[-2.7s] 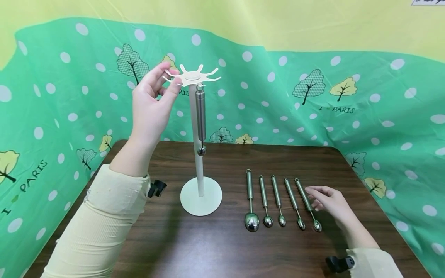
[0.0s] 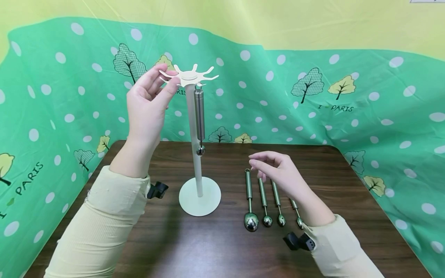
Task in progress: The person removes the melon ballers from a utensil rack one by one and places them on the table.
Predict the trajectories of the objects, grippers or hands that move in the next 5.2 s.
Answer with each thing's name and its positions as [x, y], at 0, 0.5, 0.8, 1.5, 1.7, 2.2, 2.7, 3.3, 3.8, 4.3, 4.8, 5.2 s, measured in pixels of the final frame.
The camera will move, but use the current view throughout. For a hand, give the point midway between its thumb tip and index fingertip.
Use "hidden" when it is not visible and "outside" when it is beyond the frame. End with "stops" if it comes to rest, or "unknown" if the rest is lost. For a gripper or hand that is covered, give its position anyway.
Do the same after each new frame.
stainless steel melon baller: [200, 122] [200, 122] [200, 122] [200, 122] [200, 122] [200, 122] [202, 123] [206, 125] [212, 126] [228, 137] [246, 148] [256, 156]
right hand: [258, 161] [246, 153] [239, 145] [226, 132] [222, 129] [209, 125] [207, 129] [212, 131] [217, 133] [233, 145] [251, 155] [262, 162]

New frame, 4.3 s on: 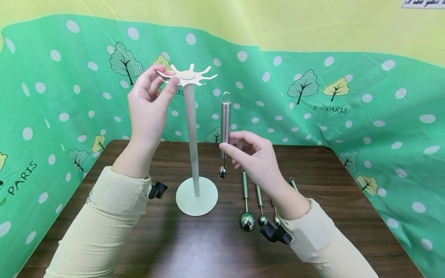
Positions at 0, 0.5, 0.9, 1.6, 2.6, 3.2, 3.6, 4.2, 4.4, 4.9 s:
stainless steel melon baller: [225, 137] [243, 148] [253, 156] [269, 168] [294, 182] [303, 189] [310, 192] [318, 196] [317, 198] [314, 200]
right hand: [230, 145] [247, 154] [258, 162] [275, 173] [299, 184] [310, 188] [317, 190] [324, 196] [324, 198] [321, 200]

